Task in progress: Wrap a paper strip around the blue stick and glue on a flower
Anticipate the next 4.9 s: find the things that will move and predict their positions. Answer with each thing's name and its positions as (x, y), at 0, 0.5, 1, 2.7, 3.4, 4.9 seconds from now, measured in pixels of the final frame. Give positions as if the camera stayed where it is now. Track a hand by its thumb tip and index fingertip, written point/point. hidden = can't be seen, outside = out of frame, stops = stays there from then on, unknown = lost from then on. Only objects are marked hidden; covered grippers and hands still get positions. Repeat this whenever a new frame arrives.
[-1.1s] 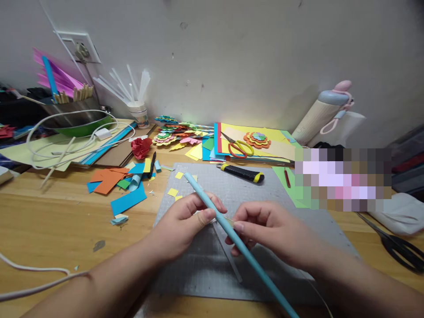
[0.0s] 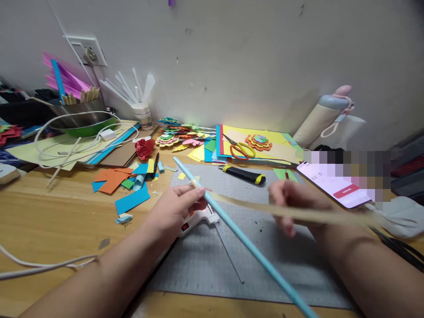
light blue paper stick: (229, 222) (209, 164) (212, 169) (216, 200) (209, 210) (206, 203)
long beige paper strip: (295, 214) (209, 137) (205, 147) (230, 174) (255, 196) (230, 181)
white hot glue gun: (204, 216) (200, 206) (245, 218) (407, 172) (267, 216) (271, 207)
left hand: (205, 187)/(207, 196) (161, 161)/(161, 165) (167, 161)/(169, 165) (187, 175)/(188, 183) (196, 193)/(198, 202) (186, 183)/(185, 191)
right hand: (265, 182)/(267, 207) (184, 238)/(183, 230) (252, 245)/(250, 247) (352, 208)/(333, 199) (252, 232)/(245, 219) (256, 217)/(253, 223)

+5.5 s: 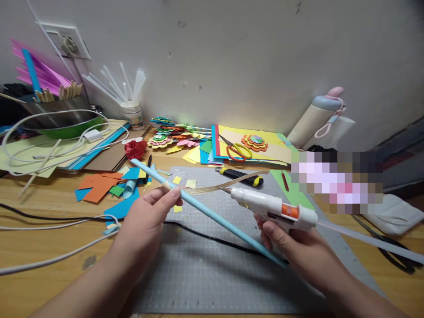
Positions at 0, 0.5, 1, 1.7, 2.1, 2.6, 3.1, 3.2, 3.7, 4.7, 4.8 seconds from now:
light blue paper stick: (202, 208) (192, 196) (200, 206) (201, 204) (202, 205) (203, 208) (203, 210) (203, 210) (199, 209) stops
long beige paper strip: (229, 184) (217, 171) (231, 179) (229, 187) (234, 188) (279, 233) (286, 232) (244, 210) (243, 210) (248, 212) (248, 214)
white hot glue gun: (275, 210) (273, 188) (242, 210) stops
left hand: (178, 188)/(181, 196) (167, 181)/(168, 187) (175, 190)/(175, 194) (185, 193)/(190, 196) (186, 192)/(196, 196) (184, 193)/(203, 196) (185, 195)/(202, 203) (184, 194)/(203, 201) (184, 198)/(206, 208) (202, 210)/(207, 208) (202, 211)/(206, 211)
right hand: (260, 219)/(260, 233) (269, 191)/(267, 212) (272, 203)/(267, 218) (247, 240)/(232, 224) (244, 240)/(232, 230) (240, 239)/(231, 233) (243, 244)/(237, 255) (248, 249)/(235, 256) (247, 248)/(237, 244) (239, 250)/(233, 256) (237, 250)/(233, 260)

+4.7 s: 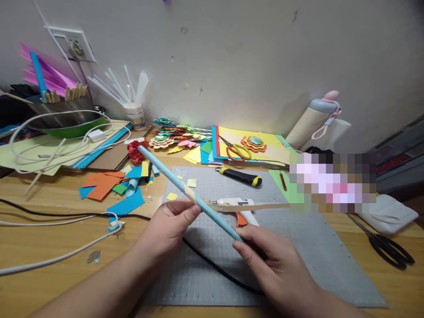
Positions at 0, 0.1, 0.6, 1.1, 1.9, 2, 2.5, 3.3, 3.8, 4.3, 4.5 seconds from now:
light blue paper stick: (201, 204) (201, 204) (200, 208) (199, 205) (201, 206) (201, 205) (201, 209) (201, 208) (201, 219) (189, 196) (191, 199)
long beige paper strip: (246, 208) (247, 209) (278, 232) (281, 244) (274, 226) (276, 226) (290, 244) (257, 213) (294, 242) (228, 184) (221, 203)
white hot glue gun: (240, 207) (240, 207) (240, 207) (240, 207) (240, 207) (240, 207) (240, 207) (241, 207) (274, 184) (347, 211) (278, 220)
left hand: (204, 206)/(207, 205) (204, 206)/(207, 207) (204, 210)/(217, 216) (198, 201)/(213, 211) (205, 207)/(213, 211) (206, 207)/(214, 210) (199, 196)/(215, 214) (197, 198)/(204, 205) (196, 203)/(207, 208) (180, 184)/(187, 190) (192, 192)/(196, 196)
right hand: (238, 244)/(232, 250) (236, 244)/(232, 253) (232, 247)/(235, 261) (235, 246)/(226, 240) (229, 240)/(236, 242) (226, 242)/(234, 243) (229, 248)/(233, 246) (240, 222)/(249, 218) (274, 203)/(256, 194) (308, 223)/(285, 205) (259, 237)/(252, 225)

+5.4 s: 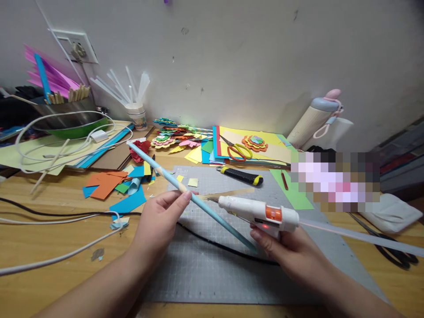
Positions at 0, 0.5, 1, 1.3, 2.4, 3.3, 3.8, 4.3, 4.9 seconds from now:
light blue paper stick: (190, 195) (187, 192) (180, 188) (185, 191) (196, 198) (197, 200) (191, 195) stops
long beige paper strip: (225, 193) (220, 189) (228, 178) (227, 186) (237, 195) (251, 212) (241, 202) (254, 215) (260, 230)
white hot glue gun: (262, 215) (262, 206) (248, 202) (241, 208) stops
left hand: (193, 191)/(196, 192) (187, 186)/(189, 195) (174, 182)/(179, 186) (183, 188)/(188, 191) (204, 202)/(209, 206) (207, 203)/(217, 208) (196, 197)/(203, 203) (199, 198)/(211, 205) (199, 197)/(214, 209)
right hand: (249, 230)/(246, 230) (251, 220)/(255, 230) (246, 207)/(254, 226) (256, 216)/(250, 216) (243, 238)/(231, 226) (232, 233)/(223, 245) (233, 231)/(231, 227) (236, 236)/(229, 242) (232, 229)/(234, 240)

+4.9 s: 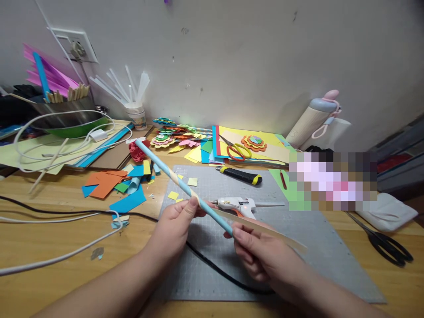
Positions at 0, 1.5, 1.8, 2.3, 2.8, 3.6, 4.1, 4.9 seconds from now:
light blue paper stick: (192, 194) (198, 200) (199, 204) (200, 212) (200, 207) (182, 189) (187, 192) (174, 183)
long beige paper strip: (258, 228) (247, 219) (271, 231) (272, 231) (292, 246) (259, 231) (257, 223) (221, 203)
white hot glue gun: (241, 206) (241, 206) (241, 206) (241, 206) (241, 206) (240, 206) (239, 198) (257, 203)
left hand: (198, 196)/(214, 207) (200, 194)/(204, 193) (197, 193)/(200, 193) (193, 202)/(197, 201) (197, 198)/(198, 198) (208, 205)/(208, 206) (199, 198)/(198, 199) (200, 195)/(197, 194)
right hand: (231, 227)/(233, 238) (234, 228)/(231, 245) (238, 221)/(242, 239) (243, 224)/(243, 239) (258, 239)/(263, 253) (250, 213)/(247, 218) (243, 214)/(244, 218) (253, 221)/(243, 224)

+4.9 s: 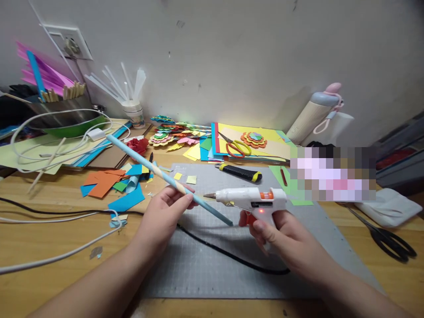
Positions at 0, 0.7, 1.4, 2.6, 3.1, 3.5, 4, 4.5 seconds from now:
light blue paper stick: (171, 181) (170, 181) (163, 179) (183, 192) (178, 193) (177, 193) (173, 193) (173, 194)
long beige paper strip: (219, 201) (215, 198) (214, 187) (240, 193) (244, 196) (247, 203) (247, 205) (261, 217)
white hot glue gun: (255, 201) (253, 206) (256, 197) (240, 200) stops
left hand: (197, 193)/(194, 192) (196, 192)/(192, 190) (187, 186)/(184, 186) (203, 200)/(199, 195) (204, 202)/(207, 202) (204, 204)/(211, 209) (206, 204)/(211, 211) (205, 204)/(212, 205)
right hand: (251, 219)/(242, 222) (249, 221)/(243, 225) (251, 212)/(245, 211) (241, 228)/(232, 216) (244, 231)/(229, 221) (236, 228)/(228, 235) (236, 226)/(230, 214) (254, 217)/(232, 214)

